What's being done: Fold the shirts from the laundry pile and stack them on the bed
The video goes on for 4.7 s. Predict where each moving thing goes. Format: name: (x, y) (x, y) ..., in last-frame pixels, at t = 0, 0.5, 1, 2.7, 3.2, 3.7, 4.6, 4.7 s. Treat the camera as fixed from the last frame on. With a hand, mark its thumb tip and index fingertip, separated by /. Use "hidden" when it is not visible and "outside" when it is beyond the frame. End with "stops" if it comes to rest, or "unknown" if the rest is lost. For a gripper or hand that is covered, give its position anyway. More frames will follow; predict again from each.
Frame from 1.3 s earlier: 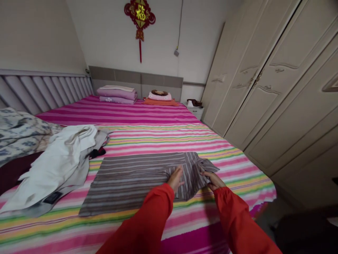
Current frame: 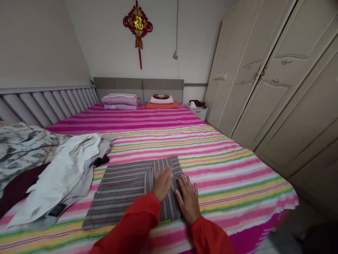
gray striped shirt: (138, 189) (138, 189) (138, 189) (149, 189) (158, 186) (166, 182) (167, 186) (167, 186)
left hand: (171, 175)/(173, 168) (181, 170)/(181, 164) (180, 164)/(178, 158) (112, 179)/(106, 182) (142, 155)/(139, 153) (177, 170)/(175, 167) (151, 173)/(151, 166) (149, 173)/(149, 167)
right hand: (178, 191)/(177, 178) (177, 195)/(177, 183) (178, 192)/(177, 182) (185, 187)/(186, 181) (187, 187)/(186, 181) (189, 187)/(186, 181) (160, 199)/(159, 184) (148, 198)/(147, 184)

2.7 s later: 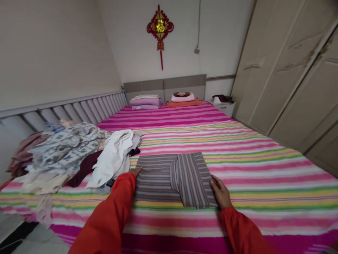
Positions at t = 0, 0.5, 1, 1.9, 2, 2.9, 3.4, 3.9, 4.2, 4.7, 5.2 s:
gray striped shirt: (174, 179) (183, 176) (191, 174) stops
left hand: (144, 165)/(139, 168) (168, 147)/(165, 146) (201, 164)/(199, 162) (176, 164)/(175, 158) (174, 164)/(173, 159) (180, 167)/(179, 161) (182, 171)/(181, 163) (182, 169)/(181, 163) (182, 169)/(181, 162) (193, 167)/(194, 161) (172, 157)/(172, 153)
right hand: (210, 180)/(211, 175) (213, 180)/(211, 175) (215, 180)/(211, 175) (187, 185)/(186, 172) (175, 183)/(174, 172) (192, 173)/(191, 166) (179, 164)/(178, 160) (201, 155)/(203, 151) (188, 164)/(187, 158) (203, 162)/(204, 157) (203, 162)/(203, 157)

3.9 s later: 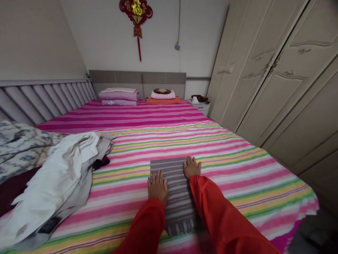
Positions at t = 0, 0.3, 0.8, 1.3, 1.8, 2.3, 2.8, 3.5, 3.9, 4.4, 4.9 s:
left hand: (164, 180)/(162, 171) (164, 180)/(162, 171) (177, 177)/(177, 168) (152, 166)/(151, 159) (157, 173)/(156, 165) (157, 174)/(156, 166) (158, 173)/(157, 165) (157, 172)/(156, 165) (194, 198)/(192, 185) (141, 200)/(137, 190) (131, 191)/(129, 184)
right hand: (184, 161)/(185, 156) (170, 174)/(170, 165) (186, 168)/(187, 162) (186, 168)/(186, 162) (186, 166)/(189, 160) (167, 165)/(165, 159) (179, 169)/(181, 160) (193, 187)/(190, 177) (194, 188)/(191, 177) (194, 186)/(194, 176) (187, 178)/(192, 176)

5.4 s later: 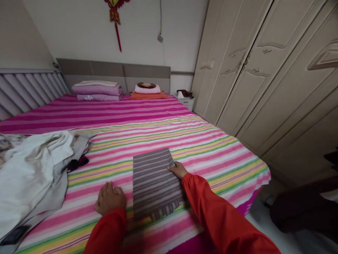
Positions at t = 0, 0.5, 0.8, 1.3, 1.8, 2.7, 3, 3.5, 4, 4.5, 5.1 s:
gray striped shirt: (156, 180) (190, 164) (207, 159) (209, 161) stops
white ARMS T-shirt: (29, 173) (29, 173) (29, 173) (29, 173) (29, 173) (12, 181) (13, 190) (52, 229) (107, 230) (130, 224) (133, 224)
left hand: (114, 187)/(112, 181) (114, 187)/(111, 181) (114, 186)/(110, 181) (114, 188)/(110, 182) (115, 192)/(114, 183) outside (15, 240)/(35, 226) outside (107, 253)/(112, 237) outside outside
right hand: (165, 168)/(167, 167) (196, 152)/(195, 150) (212, 147)/(212, 146) (198, 154)/(199, 148) (155, 203)/(155, 187) (157, 203)/(156, 187) (157, 203)/(156, 187) (157, 202)/(157, 187) outside (182, 201)/(179, 193) outside

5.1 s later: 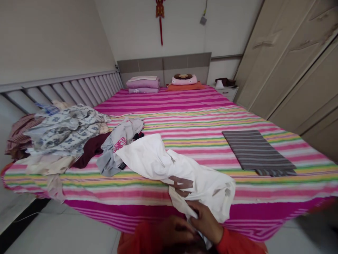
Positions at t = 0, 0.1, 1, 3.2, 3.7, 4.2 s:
white ARMS T-shirt: (180, 176) (180, 176) (185, 175) hidden (168, 107) (165, 117)
left hand: (190, 231)/(191, 231) (166, 190)/(170, 197) (158, 145)/(156, 142) unknown
right hand: (190, 220)/(180, 207) (195, 219)/(183, 212) (249, 192)/(243, 185) unknown

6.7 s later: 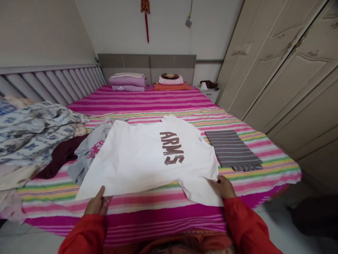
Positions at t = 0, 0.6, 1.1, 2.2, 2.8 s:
white ARMS T-shirt: (153, 157) (150, 163) stops
left hand: (106, 187)/(105, 180) (101, 193)/(101, 191) (141, 162)/(143, 156) (151, 157)/(152, 151) (152, 158)/(153, 151)
right hand: (207, 179)/(214, 183) (214, 188)/(219, 195) (188, 175)/(185, 166) (197, 128)/(197, 128) (178, 128)/(177, 126)

